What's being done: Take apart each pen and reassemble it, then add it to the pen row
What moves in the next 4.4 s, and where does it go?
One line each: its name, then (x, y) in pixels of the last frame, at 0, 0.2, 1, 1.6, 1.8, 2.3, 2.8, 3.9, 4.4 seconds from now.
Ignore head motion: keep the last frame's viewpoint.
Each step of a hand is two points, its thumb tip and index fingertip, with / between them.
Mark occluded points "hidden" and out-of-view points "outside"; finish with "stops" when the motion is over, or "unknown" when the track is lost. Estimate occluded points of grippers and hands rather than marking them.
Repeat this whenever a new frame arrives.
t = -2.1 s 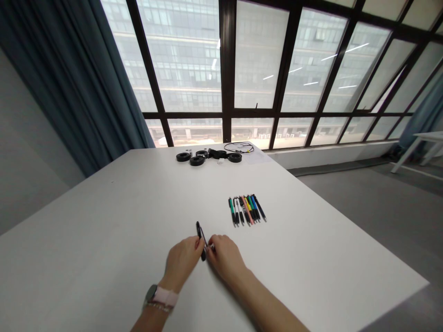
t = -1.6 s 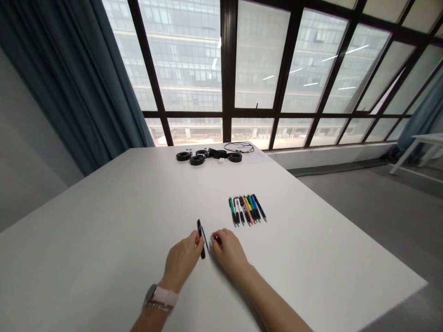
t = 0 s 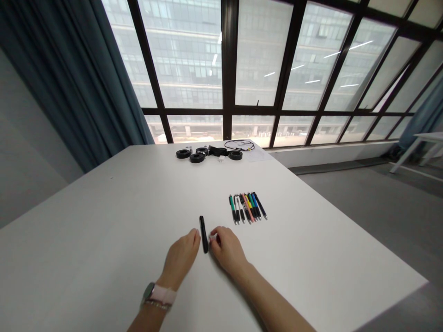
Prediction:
left hand: (197, 236)/(197, 242) (197, 235)/(197, 242) (194, 235)/(195, 245) (193, 234)/(193, 246) (193, 234)/(193, 245) (193, 234)/(192, 245) (194, 234)/(194, 245) (195, 235)/(195, 245) (206, 234)/(197, 245)
right hand: (215, 239)/(211, 237) (221, 228)/(217, 227) (236, 210)/(239, 221) stops

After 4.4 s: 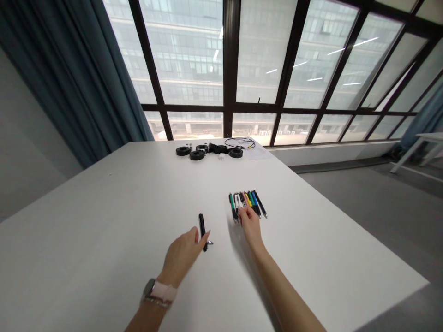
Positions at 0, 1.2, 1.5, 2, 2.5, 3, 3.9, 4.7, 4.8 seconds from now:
black pen barrel: (203, 231) (196, 233) (192, 228) (187, 225) (187, 227) (187, 227) (186, 226) (175, 222) (174, 223)
left hand: (207, 232)/(197, 243) (197, 235)/(194, 242) (200, 228)/(193, 237) (193, 220)/(192, 231) (193, 220)/(189, 232) (192, 220)/(188, 231) (190, 221)/(193, 224) (180, 218)/(183, 222) (179, 218)/(182, 222)
right hand: (239, 207)/(242, 217) (210, 241)/(209, 235) (213, 240)/(209, 238) (205, 245)/(203, 237) (202, 242)/(202, 236) (204, 240)/(200, 240) (208, 240)/(201, 229) (205, 241)/(197, 235) (205, 240)/(197, 237)

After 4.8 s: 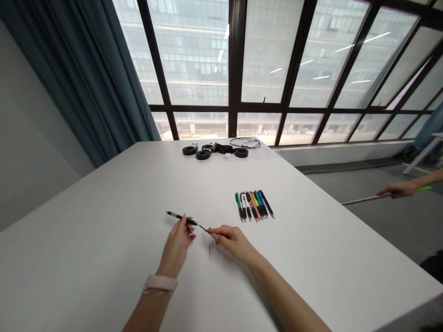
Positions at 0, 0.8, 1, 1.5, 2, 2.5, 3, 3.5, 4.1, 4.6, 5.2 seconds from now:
black pen barrel: (183, 219) (189, 218) (196, 220) (199, 223) (195, 222) (195, 223) (198, 223) (191, 223) (191, 224) (191, 223) (197, 225)
small silver pen tip: hidden hidden (222, 236) (222, 236) (222, 236) (222, 236) (222, 236) hidden hidden (227, 220) (224, 223)
left hand: (188, 214)/(190, 218) (197, 215)/(198, 220) (206, 219)/(206, 222) (208, 220)/(208, 224) (204, 219)/(204, 223) (205, 221)/(205, 222) (205, 221)/(208, 222) (198, 220)/(199, 220) (197, 222)/(198, 221) (197, 222)/(200, 220) (204, 223)/(207, 224)
right hand: (213, 236)/(206, 233) (215, 229)/(216, 226) (215, 226)/(220, 223) (221, 217)/(223, 224) (223, 217)/(220, 220) (220, 219)/(222, 223) (219, 220)/(220, 227) (220, 228)/(223, 222) (223, 227)/(220, 229) (229, 212)/(227, 223) (224, 215)/(229, 220)

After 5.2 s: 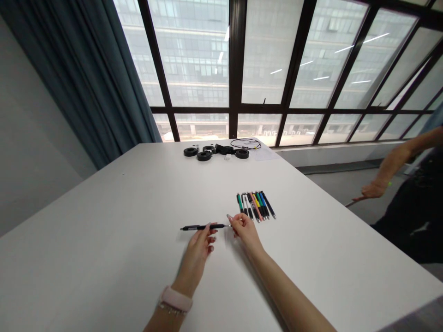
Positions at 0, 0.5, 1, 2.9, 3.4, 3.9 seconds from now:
right hand: (230, 216)/(234, 222) (228, 217)/(233, 223) (227, 218)/(232, 221) (228, 219)/(225, 223) (229, 219)/(226, 223) (231, 217)/(229, 220)

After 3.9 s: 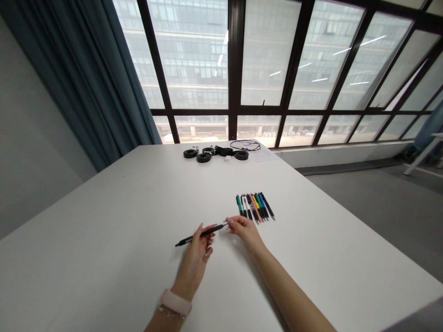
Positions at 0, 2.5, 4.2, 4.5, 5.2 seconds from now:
right hand: (228, 219)/(227, 222) (225, 222)/(227, 239) (223, 221)/(226, 237) stops

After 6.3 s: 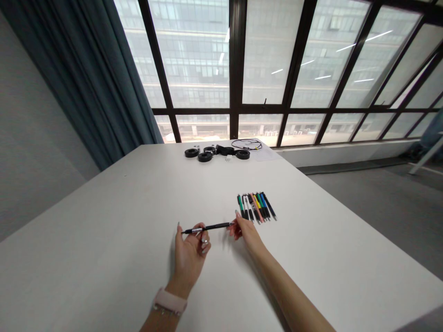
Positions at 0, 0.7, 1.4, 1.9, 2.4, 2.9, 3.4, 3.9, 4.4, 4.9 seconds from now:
black pen barrel: (206, 228) (219, 217) (235, 208) (236, 207) (238, 206) (237, 206) (238, 206) (236, 206) (232, 208) (233, 208)
left hand: (185, 225)/(202, 227) (188, 224)/(205, 220) (196, 223)/(208, 217) stops
right hand: (237, 211)/(229, 229) (231, 221)/(228, 219) (240, 219)/(235, 216) (240, 221)/(235, 218) (241, 221)/(236, 218) (242, 221)/(237, 218) (240, 219)/(238, 211) (236, 221)/(235, 212) stops

